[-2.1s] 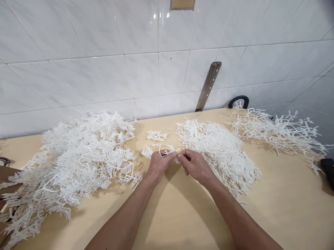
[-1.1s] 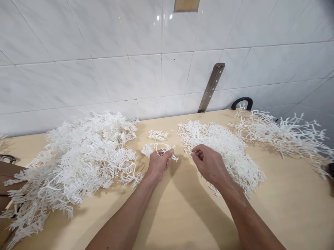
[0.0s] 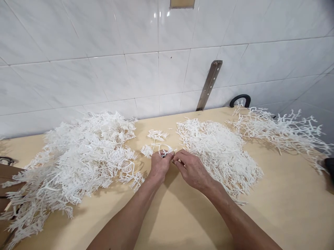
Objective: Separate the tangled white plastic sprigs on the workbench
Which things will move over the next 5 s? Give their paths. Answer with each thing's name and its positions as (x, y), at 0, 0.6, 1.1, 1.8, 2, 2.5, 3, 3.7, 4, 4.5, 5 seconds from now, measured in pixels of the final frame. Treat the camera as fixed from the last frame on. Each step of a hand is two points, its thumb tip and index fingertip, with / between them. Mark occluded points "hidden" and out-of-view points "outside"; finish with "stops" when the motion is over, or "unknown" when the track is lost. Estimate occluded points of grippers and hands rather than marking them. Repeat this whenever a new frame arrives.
white branching plastic sprig: (158, 145) (158, 145) (158, 145) (161, 148) (162, 148) (165, 150) stops
left hand: (174, 151)/(169, 157) (175, 149)/(168, 155) (175, 151)/(169, 158) (178, 156)/(177, 156) (180, 157)/(178, 159) (179, 166)/(180, 164) (183, 154)/(176, 161) (183, 158)/(180, 157) (182, 155)/(178, 159) (185, 157)/(179, 162) (184, 158)/(181, 162)
right hand: (176, 162)/(174, 169) (183, 157)/(182, 155) (177, 160)/(178, 167) (203, 152)/(198, 153) (200, 147)/(198, 147) (183, 152)/(181, 155) (184, 151)/(183, 152) (184, 149)/(183, 152) (182, 151)/(182, 154) (185, 152)/(183, 156) (185, 156)/(185, 160)

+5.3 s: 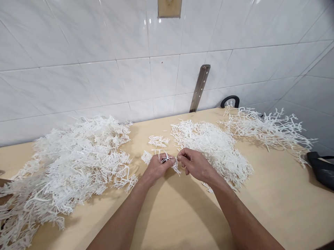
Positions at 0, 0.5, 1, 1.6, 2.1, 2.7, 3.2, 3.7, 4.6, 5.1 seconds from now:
left hand: (178, 160)/(176, 162) (177, 160)/(176, 162) (174, 161)/(170, 167) (175, 160)/(168, 166) (175, 157)/(174, 161) (174, 159)/(174, 162) (176, 162)/(173, 166) (175, 154)/(173, 158) (173, 157)/(172, 160) (172, 159)/(170, 164)
right hand: (179, 157)/(180, 161) (178, 159)/(178, 161) (180, 158)/(179, 163) (178, 157)/(176, 161) (192, 149)/(189, 149) (179, 157)/(178, 161) (182, 159)/(180, 164) (202, 149)/(199, 148) (179, 159)/(177, 162) (178, 161)/(177, 165)

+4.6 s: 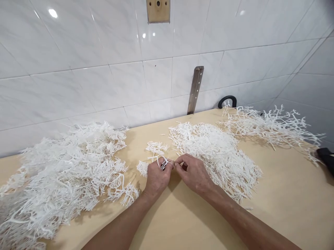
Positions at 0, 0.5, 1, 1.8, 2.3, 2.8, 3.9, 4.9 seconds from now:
left hand: (172, 162)/(171, 166) (171, 165)/(169, 170) (171, 163)/(170, 170) (174, 165)/(173, 169) (174, 164)/(172, 172) (173, 166)/(171, 174) (171, 164)/(169, 171) (171, 164)/(168, 171)
right hand: (178, 164)/(177, 168) (178, 167)/(177, 171) (198, 155)/(199, 156) (178, 169)/(180, 175) (180, 169)/(178, 172) (181, 170)/(181, 175) (178, 165)/(179, 173) (176, 167)/(176, 173)

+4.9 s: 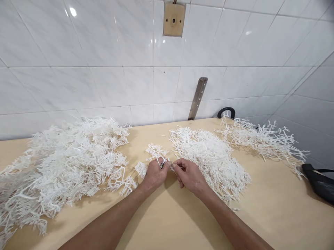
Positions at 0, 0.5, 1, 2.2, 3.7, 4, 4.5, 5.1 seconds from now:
right hand: (174, 165)/(174, 170) (176, 168)/(175, 173) (190, 156)/(189, 158) (176, 166)/(175, 171) (178, 162)/(179, 168) (174, 163)/(175, 173) (173, 169)/(175, 175) (181, 166)/(181, 168)

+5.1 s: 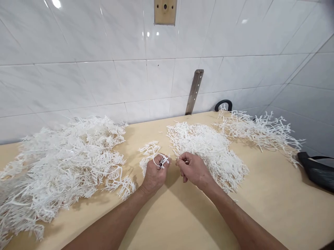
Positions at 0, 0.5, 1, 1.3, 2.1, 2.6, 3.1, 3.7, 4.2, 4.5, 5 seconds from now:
white branching plastic sprig: (153, 156) (158, 159) (157, 160) (160, 157) (169, 154) (166, 154) (162, 167) (156, 172) (154, 172) stops
left hand: (168, 160)/(168, 164) (180, 173)/(175, 155) (186, 187)/(185, 160) (179, 172)/(179, 160) (182, 170)/(182, 158) (165, 150)/(170, 156) (163, 150)/(165, 155) (165, 151)/(160, 159) (165, 153)/(159, 159) (166, 151)/(164, 158) (166, 150)/(161, 161)
right hand: (178, 162)/(179, 164) (221, 140)/(221, 138) (173, 164)/(173, 160) (180, 159)/(179, 161) (181, 152)/(180, 155) (177, 158)/(174, 157) (162, 174)/(161, 174) (156, 188)/(154, 184) (154, 195)/(151, 188) (155, 198)/(149, 188) (159, 192)/(151, 184)

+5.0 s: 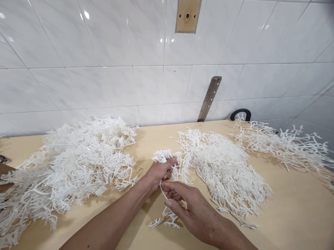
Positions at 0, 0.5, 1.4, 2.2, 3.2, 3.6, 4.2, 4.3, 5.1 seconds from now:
white branching plastic sprig: (164, 180) (166, 182) (169, 178) (173, 181) (176, 180) (176, 180) (175, 180) stops
left hand: (179, 157)/(172, 168) (177, 154)/(175, 165) (181, 161)/(177, 163) (189, 168)/(181, 171) (191, 169)/(186, 174) (191, 176)/(184, 174) (192, 172)/(183, 172) (192, 173)/(187, 172) (188, 168)/(181, 173)
right hand: (170, 201)/(162, 191) (186, 178)/(183, 177) (190, 175)/(196, 191) (200, 163)/(194, 157) (188, 158)/(191, 163) (190, 156)/(191, 160) (189, 157)/(191, 165) (189, 158)/(190, 166) (190, 167)/(188, 174)

